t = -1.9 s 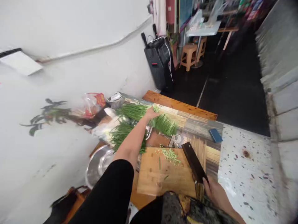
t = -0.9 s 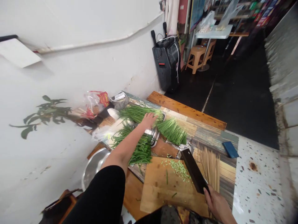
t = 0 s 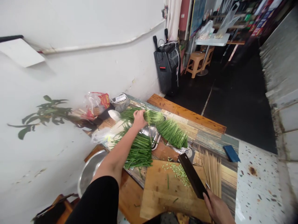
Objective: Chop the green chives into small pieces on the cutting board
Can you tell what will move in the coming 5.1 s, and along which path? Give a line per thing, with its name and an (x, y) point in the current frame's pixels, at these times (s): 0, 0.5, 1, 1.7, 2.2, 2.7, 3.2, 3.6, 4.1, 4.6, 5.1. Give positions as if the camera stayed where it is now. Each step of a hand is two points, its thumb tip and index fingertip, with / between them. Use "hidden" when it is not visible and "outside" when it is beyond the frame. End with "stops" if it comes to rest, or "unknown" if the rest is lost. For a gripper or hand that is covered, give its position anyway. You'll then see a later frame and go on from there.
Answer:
dark steel cleaver: (192, 175) (194, 177) (202, 186) (175, 185) (174, 181) (170, 177) (183, 181) (170, 196) (159, 206) (158, 201) (172, 195)
skewered bunch of green chives: (145, 116) (106, 100) (133, 184) (157, 193) (156, 192) (157, 193) (156, 187) (156, 196) (159, 187) (159, 184) (160, 180)
left hand: (148, 120)/(146, 111) (113, 97)/(82, 88) (145, 199)/(133, 181) (171, 186)/(162, 174) (170, 184)/(162, 174) (170, 186)/(163, 175) (171, 180)/(159, 169) (164, 212)/(146, 199) (157, 210)/(150, 199) (157, 210)/(155, 199) (151, 209)/(151, 200)
right hand: (205, 194)/(202, 194) (210, 199)/(207, 199) (222, 211)/(221, 211) (190, 202)/(192, 201) (188, 201)/(190, 196) (182, 191)/(186, 189) (198, 199)/(199, 198) (188, 217)/(190, 214) outside/(179, 217) (175, 217)/(176, 212) (190, 216)/(190, 214)

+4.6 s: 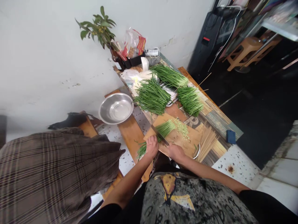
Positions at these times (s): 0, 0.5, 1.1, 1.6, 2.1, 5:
dark steel cleaver: (160, 136) (175, 133) (197, 133) (206, 142) (213, 149) hidden
skewered bunch of green chives: (161, 132) (162, 130) (162, 130) (167, 128) (166, 123) (205, 117)
handful of chive leaf tops: hidden (146, 147) (157, 91) (158, 94) hidden hidden
left hand: (156, 142)/(156, 136) (155, 136)/(156, 132) (163, 97)/(166, 97) (170, 137)/(170, 120) (170, 130)/(169, 116) outside
right hand: (169, 148)/(170, 147) (184, 147)/(183, 148) (200, 147)/(197, 149) (210, 159)/(208, 162) (218, 169)/(214, 170) unknown

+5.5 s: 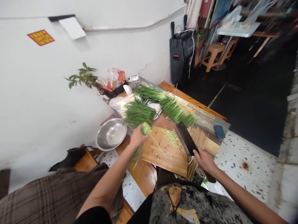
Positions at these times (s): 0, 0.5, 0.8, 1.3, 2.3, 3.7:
dark steel cleaver: (186, 139) (165, 134) (164, 135) (163, 133) (165, 138) (162, 141)
skewered bunch of green chives: (141, 136) (148, 148) (148, 149) (148, 149) (153, 144) (157, 136)
left hand: (147, 135)/(142, 124) (162, 142)/(156, 132) (161, 142)/(157, 133) (161, 142)/(158, 133) (160, 152)/(149, 138) (144, 144)/(147, 142)
right hand: (194, 150)/(194, 154) (173, 144)/(175, 145) (173, 145)/(174, 144) (171, 144)/(173, 144) (174, 149)/(176, 151) (171, 152)/(172, 153)

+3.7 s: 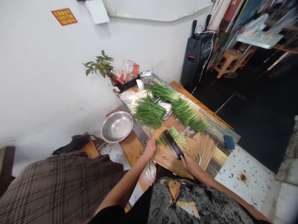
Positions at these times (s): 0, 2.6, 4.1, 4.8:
dark steel cleaver: (172, 144) (194, 146) (185, 152) (186, 152)
skewered bunch of green chives: hidden (150, 109) (161, 161) (164, 161)
left hand: (154, 144)/(156, 142) (156, 119)/(148, 100) (179, 159)/(175, 147) (176, 166)/(170, 149)
right hand: (181, 156)/(181, 158) (200, 160)/(199, 163) (193, 165)/(194, 166) (196, 168)/(197, 168)

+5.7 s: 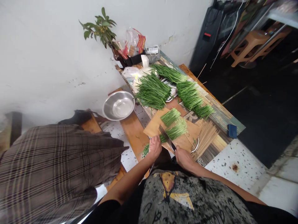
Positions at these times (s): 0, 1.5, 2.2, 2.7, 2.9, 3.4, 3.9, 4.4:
dark steel cleaver: (167, 138) (170, 134) (168, 142) (168, 142) (173, 141) (185, 135) (198, 131) (211, 149)
skewered bunch of green chives: (168, 135) (172, 131) (170, 133) (173, 131) stops
handful of chive leaf tops: hidden hidden hidden (141, 150) (131, 111) (155, 85) (155, 87) (155, 87)
left hand: (159, 142)/(159, 135) (157, 137)/(157, 136) (156, 144)/(154, 142) (152, 143)/(150, 140) (147, 107)/(147, 108) (163, 89)/(166, 87) unknown
right hand: (176, 153)/(176, 152) (178, 147)/(179, 147) (179, 154)/(179, 155) (178, 152)/(178, 153) (183, 152)/(182, 154) (191, 149)/(190, 151) (203, 148)/(201, 152) (216, 167)/(212, 169)

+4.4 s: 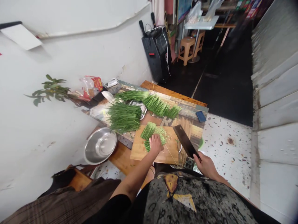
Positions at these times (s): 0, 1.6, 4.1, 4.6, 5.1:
dark steel cleaver: (186, 141) (199, 143) hidden hidden (174, 135)
skewered bunch of green chives: hidden hidden (133, 94) (117, 89) (69, 74)
right hand: (194, 155)/(195, 158) (206, 158)/(205, 158) unknown

